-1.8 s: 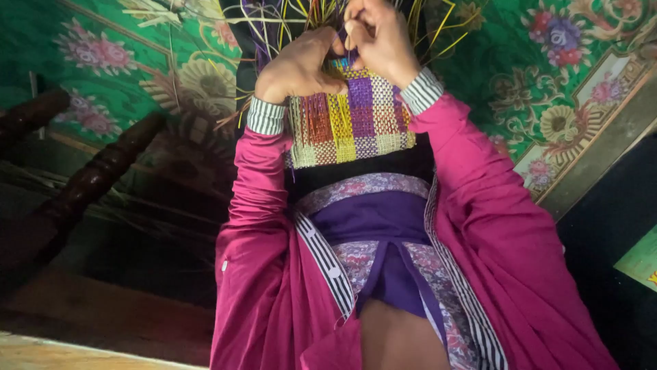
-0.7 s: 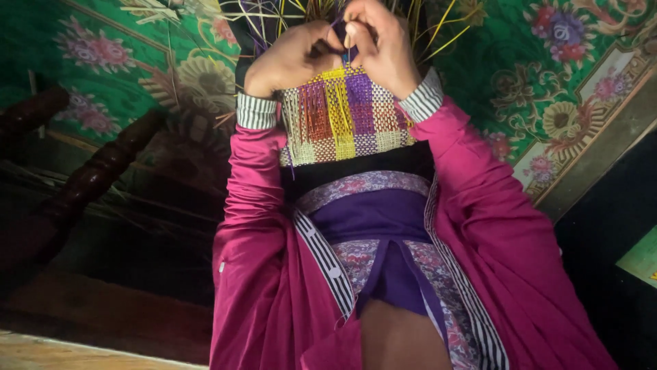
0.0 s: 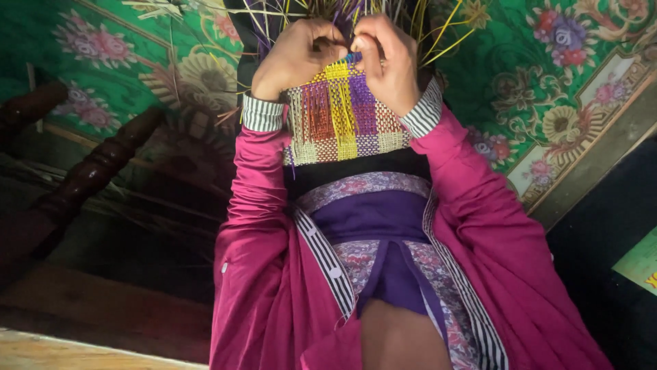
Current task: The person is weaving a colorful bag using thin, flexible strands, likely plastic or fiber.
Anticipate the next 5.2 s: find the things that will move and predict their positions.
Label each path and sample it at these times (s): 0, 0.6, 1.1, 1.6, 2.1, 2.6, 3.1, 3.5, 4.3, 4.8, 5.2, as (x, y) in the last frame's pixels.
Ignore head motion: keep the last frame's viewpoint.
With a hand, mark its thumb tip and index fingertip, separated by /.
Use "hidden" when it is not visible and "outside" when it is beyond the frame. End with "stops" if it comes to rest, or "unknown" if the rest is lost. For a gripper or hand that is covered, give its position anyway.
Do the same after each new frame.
left hand: (341, 55)/(343, 50) (339, 65)/(341, 57) (345, 88)/(341, 50) (352, 78)/(339, 52) (349, 80)/(341, 48) (352, 78)/(348, 31) (341, 82)/(341, 49) (332, 37)/(338, 21) (338, 20)/(339, 15) outside outside
right hand: (359, 36)/(356, 35) (362, 37)/(359, 27) (360, 29)/(349, 24) (354, 25)/(348, 19) (360, 24)/(347, 14) (357, 24)/(347, 15) (355, 33)/(351, 29) (354, 38)/(350, 31) (349, 34)/(350, 16) (344, 27)/(345, 22) (344, 30)/(346, 21)

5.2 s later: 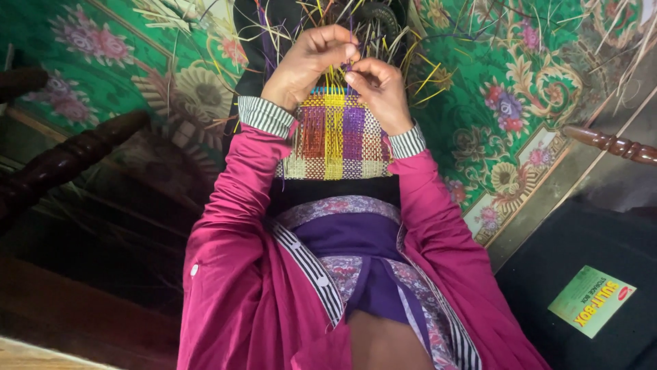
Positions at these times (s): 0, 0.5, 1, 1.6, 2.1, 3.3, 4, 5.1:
left hand: (351, 53)/(353, 44) (348, 66)/(347, 67) (345, 68)/(347, 64) (350, 66)/(349, 66) (348, 68)/(351, 67) (355, 75)/(353, 81) (346, 77)/(353, 60) (358, 71)/(354, 65)
right hand: (347, 79)/(349, 72) (354, 77)/(353, 72) (354, 80)/(354, 72) (354, 80)/(352, 70) (355, 80)/(365, 69) (355, 82)/(365, 70) (353, 81)/(362, 68) (363, 65)/(361, 58)

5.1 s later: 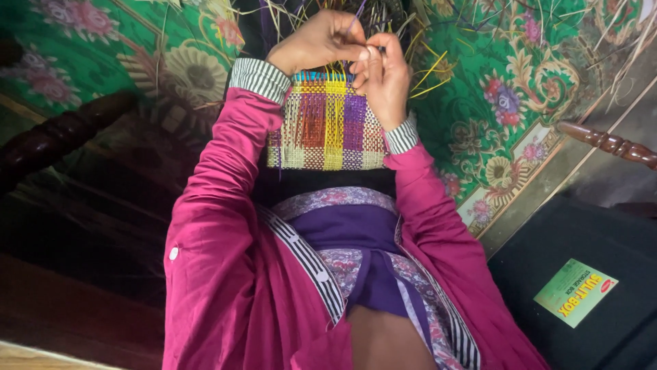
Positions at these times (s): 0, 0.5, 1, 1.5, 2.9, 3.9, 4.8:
left hand: (363, 57)/(359, 50) (355, 54)/(356, 48) (361, 60)/(364, 48) (359, 63)/(368, 54) (356, 53)/(357, 42) (350, 66)/(359, 63) (350, 68)/(353, 67)
right hand: (370, 50)/(368, 43) (346, 120)/(355, 109) (348, 123)/(353, 124) (347, 139)/(358, 137) (362, 70)/(362, 67) (357, 92)/(360, 85) (359, 87)/(359, 87)

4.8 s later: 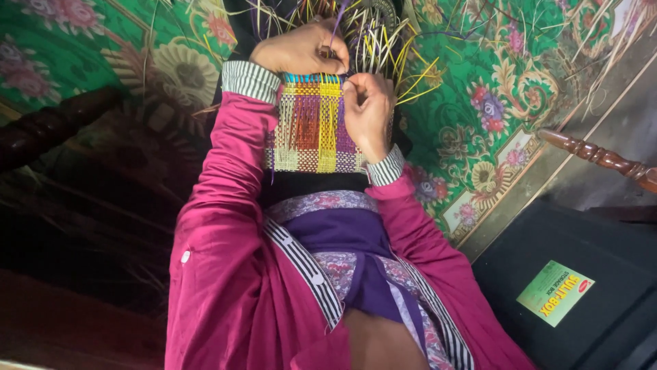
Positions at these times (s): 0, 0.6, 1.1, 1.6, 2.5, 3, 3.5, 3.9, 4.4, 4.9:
left hand: (340, 71)/(344, 70) (341, 73)/(343, 72) (340, 74)/(342, 74) (341, 73)/(345, 73) (340, 63)/(345, 66) (341, 68)/(347, 63) (331, 32)/(334, 17) (352, 60)/(362, 52) (336, 71)/(346, 65) (334, 78)/(345, 78)
right hand: (349, 89)/(349, 89) (348, 89)/(349, 86) (347, 89)/(348, 86) (348, 90)/(347, 85) (351, 76)/(349, 68) (349, 71)/(350, 65) (357, 73)/(356, 66) (358, 67)/(361, 64) (358, 88)/(354, 80) (344, 98)/(347, 89)

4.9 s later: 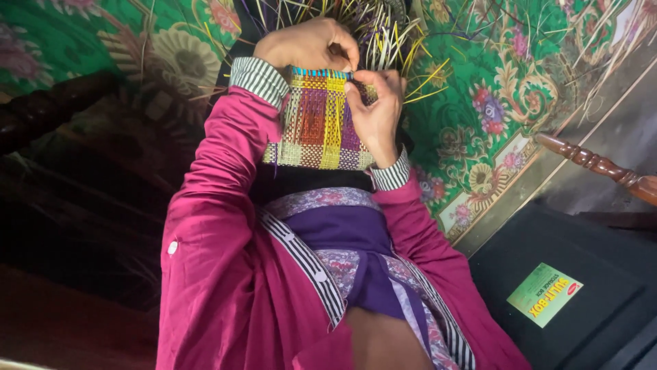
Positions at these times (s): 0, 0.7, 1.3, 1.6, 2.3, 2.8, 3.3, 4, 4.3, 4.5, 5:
left hand: (341, 67)/(353, 68) (342, 69)/(348, 70) (344, 72)/(353, 69) (344, 72)/(355, 71) (347, 74)/(357, 69) (339, 70)/(360, 63) (349, 66)/(347, 56) (346, 81)/(344, 68) (347, 77)/(346, 70) (350, 78)/(347, 70) (348, 71)/(346, 67)
right hand: (350, 89)/(355, 79) (353, 85)/(356, 84) (354, 85)/(358, 84) (354, 86)/(357, 85) (352, 85)/(360, 84) (362, 80)/(361, 74) (362, 72)/(361, 68) (371, 82)/(369, 78) (342, 118)/(347, 112) (337, 121)/(345, 117) (344, 127)/(342, 119)

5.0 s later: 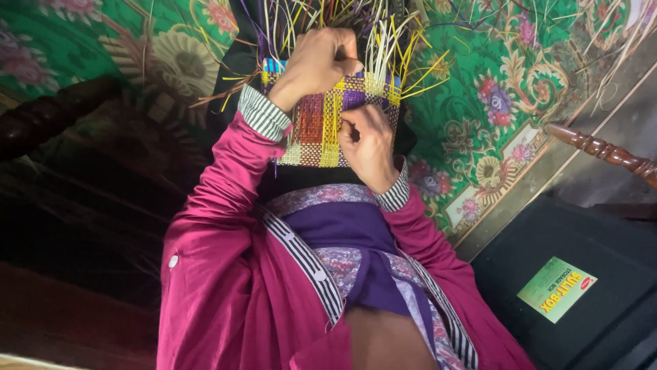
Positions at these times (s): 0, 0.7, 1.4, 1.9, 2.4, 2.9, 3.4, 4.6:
colorful woven bag: (331, 115) (330, 117) (331, 119) (329, 117) (330, 118) (332, 118) (333, 122) (337, 128)
left hand: (351, 68)/(349, 65) (350, 77)/(357, 63) (349, 83)/(356, 57) (339, 54)/(349, 52) (336, 68)/(356, 56) (341, 86)/(370, 56) (349, 91)/(373, 49) (336, 78)/(358, 34)
right hand: (348, 126)/(346, 117) (348, 138)/(349, 112) (343, 140)/(341, 137) (350, 146)/(356, 150) (399, 117)/(395, 113) (362, 129)/(357, 126) (368, 177)/(338, 157) (381, 85)/(393, 65)

